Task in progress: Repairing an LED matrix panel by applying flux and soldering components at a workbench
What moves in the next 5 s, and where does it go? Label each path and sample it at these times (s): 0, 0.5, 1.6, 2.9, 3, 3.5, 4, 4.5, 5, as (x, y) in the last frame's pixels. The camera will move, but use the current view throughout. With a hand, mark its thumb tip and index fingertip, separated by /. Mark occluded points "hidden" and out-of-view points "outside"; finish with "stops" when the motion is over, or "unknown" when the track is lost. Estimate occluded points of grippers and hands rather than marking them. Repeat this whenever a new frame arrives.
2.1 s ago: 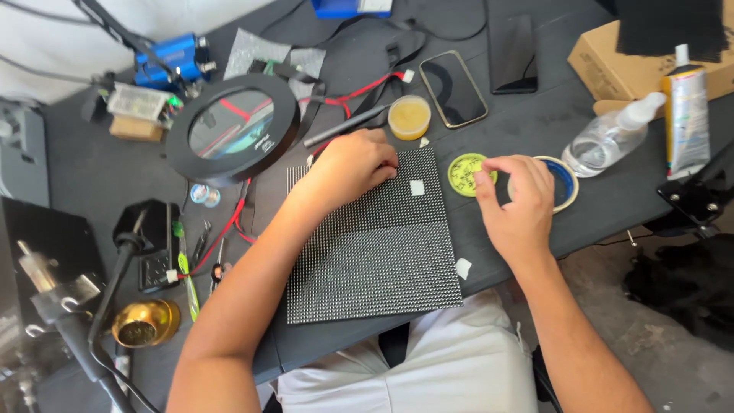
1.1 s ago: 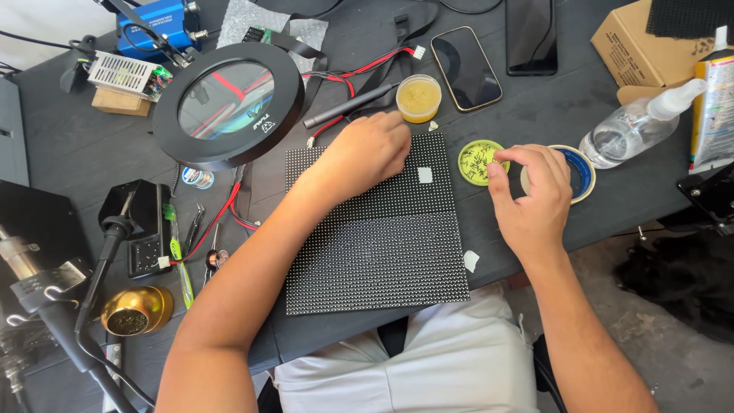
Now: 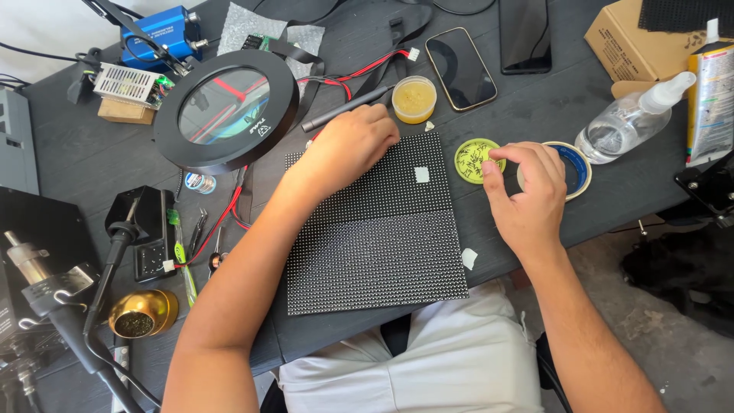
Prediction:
left hand: (394, 142)/(387, 140) (405, 154)/(402, 154) (426, 156)/(417, 151) (431, 161)/(422, 156) (448, 158)/(438, 151) (442, 171)/(435, 166) (469, 156)/(456, 149) (434, 149)/(433, 146) (444, 151)/(437, 145)
right hand: (489, 158)/(493, 153) (486, 160)/(491, 156) (496, 164)/(500, 152) (489, 168)/(489, 158) (492, 168)/(493, 157) (499, 167)/(496, 159) stops

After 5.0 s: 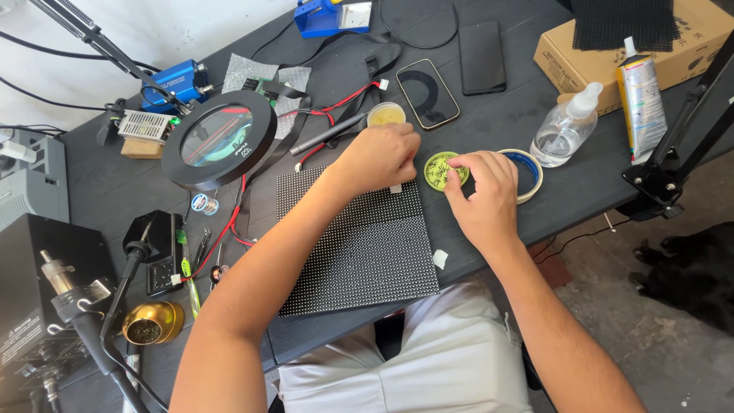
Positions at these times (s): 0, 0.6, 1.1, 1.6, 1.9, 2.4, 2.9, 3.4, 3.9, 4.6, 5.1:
left hand: (410, 163)/(403, 158) (403, 186)/(395, 184) (397, 201)/(392, 198) (399, 200)/(398, 194) (419, 177)/(415, 167) (371, 169)/(371, 166) (357, 170)/(355, 166) (374, 170)/(364, 170) (374, 169)/(366, 167) (388, 146)/(388, 147) (377, 169)/(371, 168)

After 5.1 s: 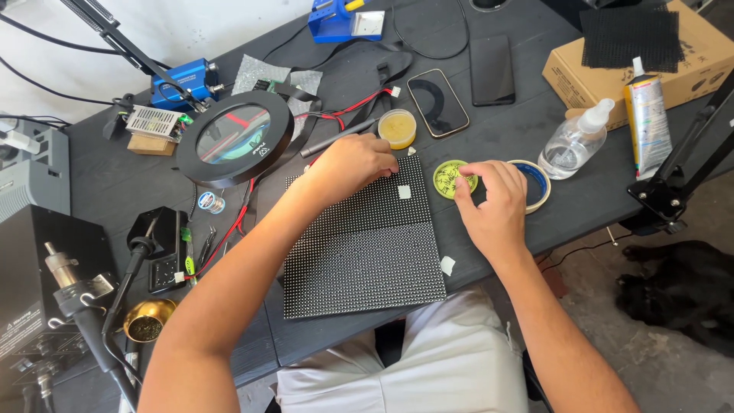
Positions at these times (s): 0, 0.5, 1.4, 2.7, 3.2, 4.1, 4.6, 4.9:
left hand: (390, 175)/(385, 173) (389, 177)/(388, 180) (440, 188)/(438, 178) (329, 185)/(334, 174) (352, 164)/(348, 170) (337, 204)/(338, 212) (347, 222)/(346, 229) (339, 201)/(336, 207)

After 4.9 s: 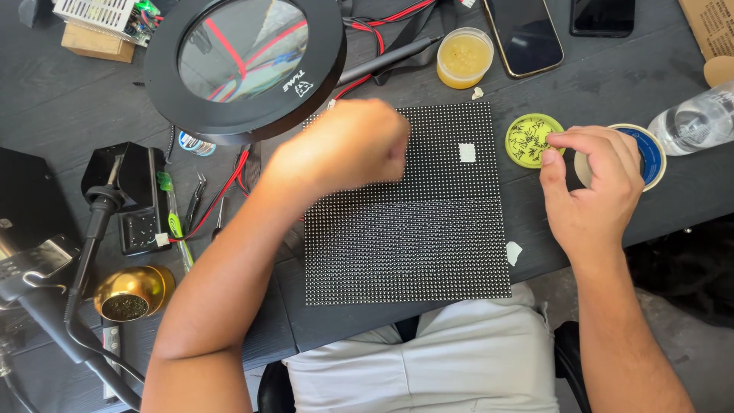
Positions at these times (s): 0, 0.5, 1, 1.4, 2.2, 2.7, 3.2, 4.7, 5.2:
left hand: (384, 160)/(378, 167) (388, 159)/(383, 171) (392, 166)/(386, 169) (362, 101)/(356, 107) (509, 160)/(499, 158) (511, 148)/(505, 139) (475, 169)/(468, 149) (453, 161)/(469, 161) (454, 153)/(467, 154)
right hand: (552, 147)/(553, 142) (551, 146)/(552, 144) (552, 147)/(552, 143) (544, 151)/(545, 146) (581, 154)/(575, 153) (591, 157)/(581, 157) (578, 156)/(572, 157) (544, 145)/(538, 144) (545, 146)/(539, 145)

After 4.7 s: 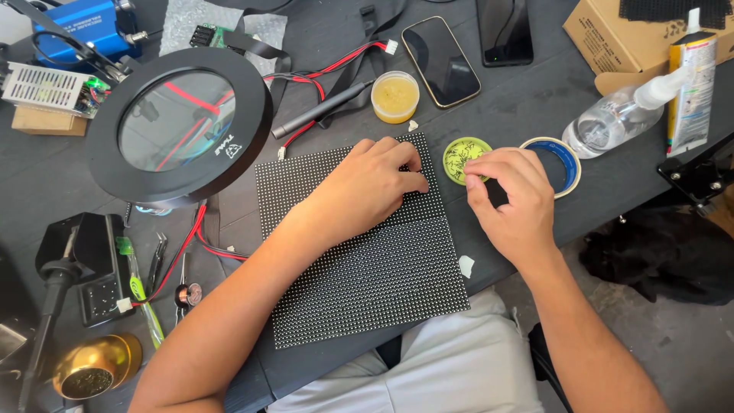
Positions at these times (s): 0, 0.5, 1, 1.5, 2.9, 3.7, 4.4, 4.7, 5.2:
small piece of white masking tape: hidden hidden hidden (433, 177) (459, 285) (460, 277) (466, 271) stops
left hand: (396, 193)/(410, 192) (396, 186)/(408, 185) (380, 162)/(383, 164) (424, 178)/(419, 179) (151, 319)/(131, 308) (152, 373)/(141, 371) (219, 375)/(212, 378) (222, 383)/(218, 381) (291, 278)/(303, 266)
right hand: (469, 170)/(465, 170) (469, 171)/(465, 171) (470, 173)/(465, 173) (444, 197)/(449, 176) (461, 276)/(483, 282) (455, 260)/(500, 259) (462, 246)/(498, 252) (458, 259)/(498, 265) (462, 249)/(487, 255)

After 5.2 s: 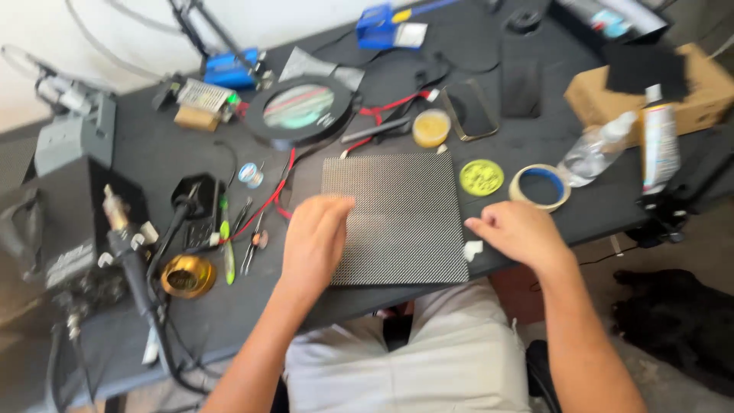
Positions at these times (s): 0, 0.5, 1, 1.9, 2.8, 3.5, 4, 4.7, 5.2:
dark gray pen-style electric screwdriver: (374, 131) (383, 132) (411, 153) (450, 148) (433, 113) (437, 118) (444, 129) stops
left hand: (345, 215)/(356, 205) (371, 146)/(367, 136) (389, 178)/(387, 159) (471, 156)/(470, 143) (443, 136)/(436, 76) (445, 139)/(444, 94) (450, 149)/(439, 128) (457, 153)/(443, 137) (455, 152)/(441, 129)
right hand: (468, 225)/(489, 238) (471, 224)/(493, 236) (487, 192)/(515, 150) (453, 193)/(459, 185) (442, 191)/(446, 184) (442, 192)/(446, 184) (439, 193)/(445, 186) (453, 189)/(459, 188) (451, 193)/(470, 203)

